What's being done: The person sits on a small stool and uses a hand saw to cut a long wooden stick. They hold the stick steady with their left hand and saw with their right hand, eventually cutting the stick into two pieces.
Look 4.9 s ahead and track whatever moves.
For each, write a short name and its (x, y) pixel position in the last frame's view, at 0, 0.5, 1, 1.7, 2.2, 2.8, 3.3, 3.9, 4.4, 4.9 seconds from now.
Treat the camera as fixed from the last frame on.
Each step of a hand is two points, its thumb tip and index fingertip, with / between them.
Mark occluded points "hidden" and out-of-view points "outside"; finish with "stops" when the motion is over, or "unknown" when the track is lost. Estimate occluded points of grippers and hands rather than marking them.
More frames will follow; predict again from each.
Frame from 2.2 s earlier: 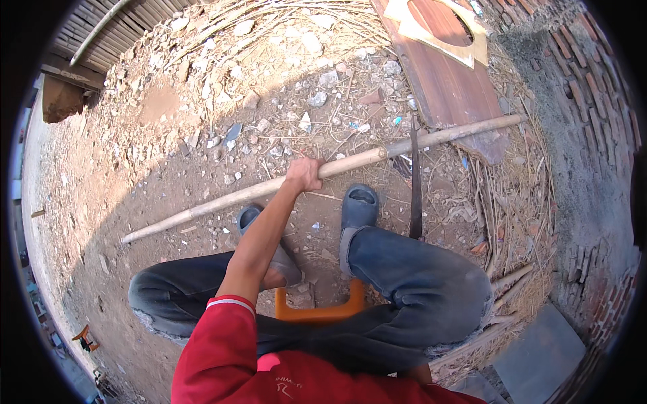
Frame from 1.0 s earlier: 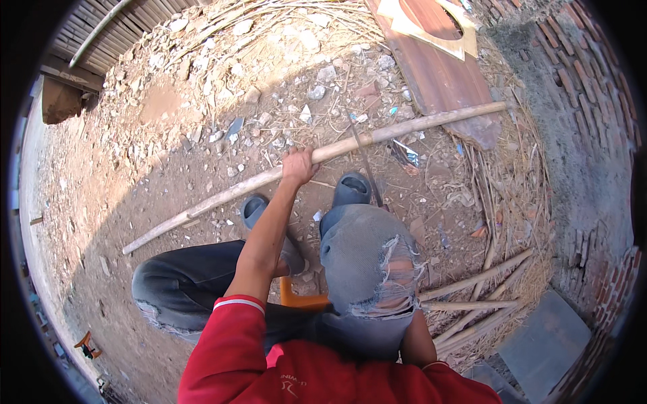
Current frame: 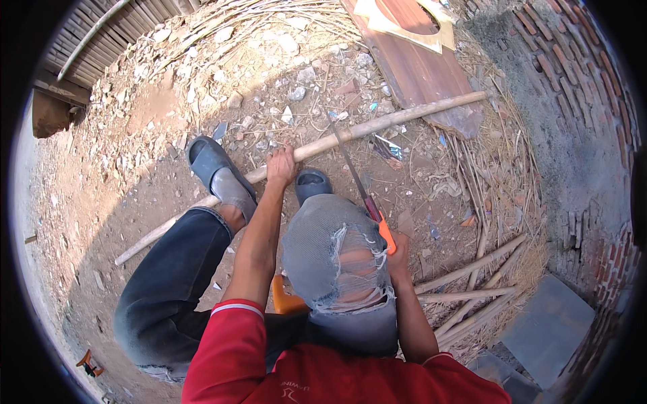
hand saw with orange handle: (361, 189) (368, 197) (367, 194) (370, 222) (377, 217) (374, 227) (367, 199) (363, 208) stops
left hand: (299, 165)/(289, 148) (289, 164)/(281, 161) (285, 162)/(282, 159) (286, 165)/(284, 163) (284, 164)/(283, 164) stops
right hand: (378, 240)/(381, 241) (389, 256)/(390, 255) (392, 250)/(389, 243) (384, 271)/(382, 264) (393, 270)/(389, 260) (386, 291)/(384, 284) (382, 251)/(381, 245) (378, 256)/(375, 247) (376, 249)/(376, 243) (373, 256)/(374, 253)

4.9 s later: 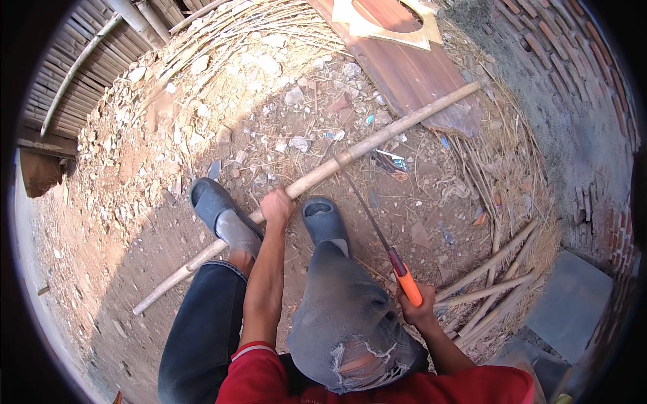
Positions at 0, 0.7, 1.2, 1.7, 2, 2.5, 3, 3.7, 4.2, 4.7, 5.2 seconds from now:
hand saw with orange handle: (378, 231) (342, 161) (331, 154) (355, 162) (359, 182) (341, 161) (362, 158) (383, 220) (358, 176) (352, 183) (381, 152)
right hand: (396, 279)/(397, 276) (366, 224)/(370, 224) (342, 216)/(348, 216) (378, 212)/(375, 214) (380, 230)/(383, 227) (358, 213)/(365, 213) (387, 206)/(385, 204) (413, 274)/(411, 264) (395, 213)/(392, 209) (380, 235)/(384, 230) (402, 217)/(405, 219)

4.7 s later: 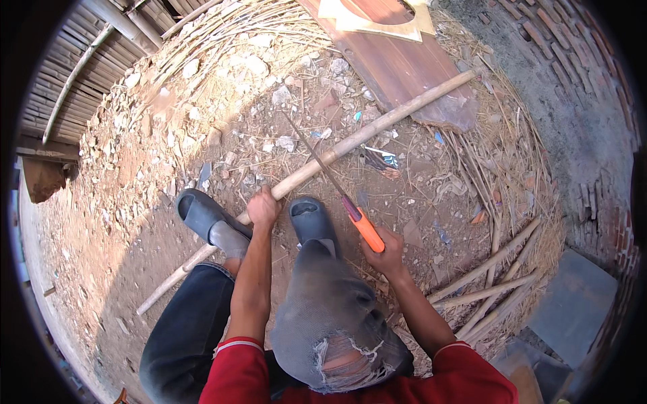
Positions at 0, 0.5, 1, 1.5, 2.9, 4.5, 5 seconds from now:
long wooden stick: (296, 179) (301, 176) (301, 177) (306, 166) (307, 174) (305, 177) (298, 179)
hand saw with orange handle: (334, 183) (354, 152) (346, 194) (335, 162) (355, 189) (357, 208) (362, 223)
left hand: (274, 199)/(268, 192) (283, 200)/(269, 193) (292, 192)/(280, 188) (289, 192)/(282, 189) (288, 196)/(282, 188) (285, 194)/(277, 190) (284, 202)/(272, 194)
right hand: (362, 237)/(367, 232) (376, 221)/(380, 223) (369, 253)/(370, 246) (365, 196)/(368, 199) (380, 244)/(383, 249) (380, 265)/(383, 270) (382, 272)/(385, 276)

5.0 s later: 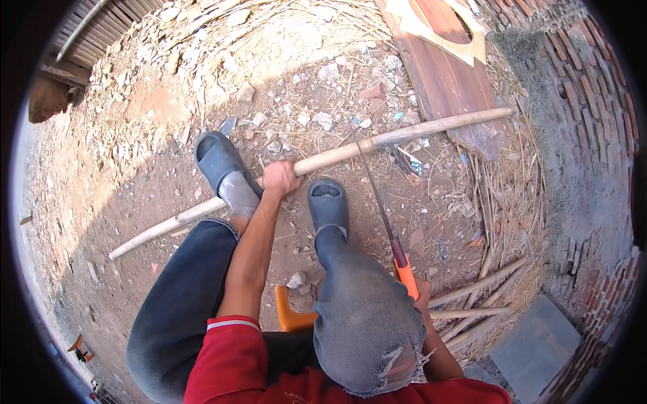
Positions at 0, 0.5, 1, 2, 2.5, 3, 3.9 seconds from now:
hand saw with orange handle: (385, 219) (383, 214) (370, 141) (377, 189) (385, 236) (392, 222) (359, 145)
left hand: (302, 179)/(291, 169) (284, 178)/(278, 171) stops
right hand: (394, 271)/(396, 275) (387, 269)/(388, 270) (380, 190)/(384, 197) (387, 251)/(389, 259) (395, 293)/(396, 293) (401, 275)/(398, 275) (366, 199)/(371, 203)

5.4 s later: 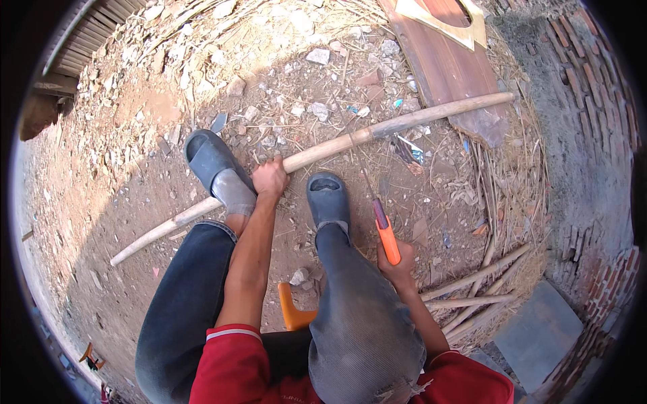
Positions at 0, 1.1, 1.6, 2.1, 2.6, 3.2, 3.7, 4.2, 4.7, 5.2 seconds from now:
hand saw with orange handle: (370, 188) (371, 166) (369, 155) (371, 154) (362, 146) (373, 163) (372, 145) (366, 172) (389, 151) (373, 164)
right hand: (378, 234)/(382, 241) (385, 223)/(387, 227) (382, 216)/(385, 224) (383, 214)/(384, 222) (375, 209)/(376, 210) (391, 226)/(392, 229) (403, 186)/(402, 191) (370, 215)/(371, 214) (400, 215)/(401, 216) (391, 229)/(394, 229)

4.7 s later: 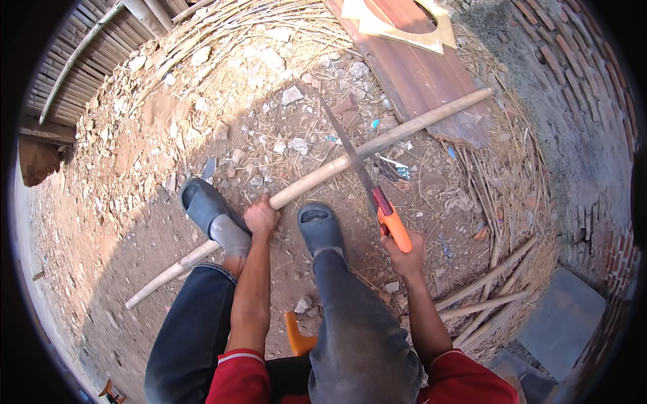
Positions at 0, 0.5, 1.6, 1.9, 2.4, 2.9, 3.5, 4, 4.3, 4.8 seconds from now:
long wooden stick: (305, 183) (305, 188) (305, 185) (302, 186) (307, 183) (308, 181) (303, 178) (295, 193) (300, 187) (305, 186)
hand saw with orange handle: (365, 176) (350, 192) (352, 193) (369, 226) (348, 186) (380, 155) (401, 206) (361, 211) (356, 211) (350, 209)
left hand: (272, 208)/(268, 199) (275, 210)/(270, 206) (273, 208)/(270, 201) (270, 206)/(268, 200) (273, 207)/(270, 201) (276, 208)/(269, 201) (275, 207)/(267, 193) (269, 217)/(260, 208) (296, 207)/(282, 191) (308, 195)/(301, 184)
right hand: (384, 236)/(386, 237) (376, 251)/(379, 251) (374, 252)/(379, 251) (388, 283)/(389, 279) (353, 228)/(354, 227) (386, 224)/(386, 231) (402, 274)/(403, 279) (388, 283)/(391, 285) (382, 273)/(386, 276) (377, 268)/(382, 271)

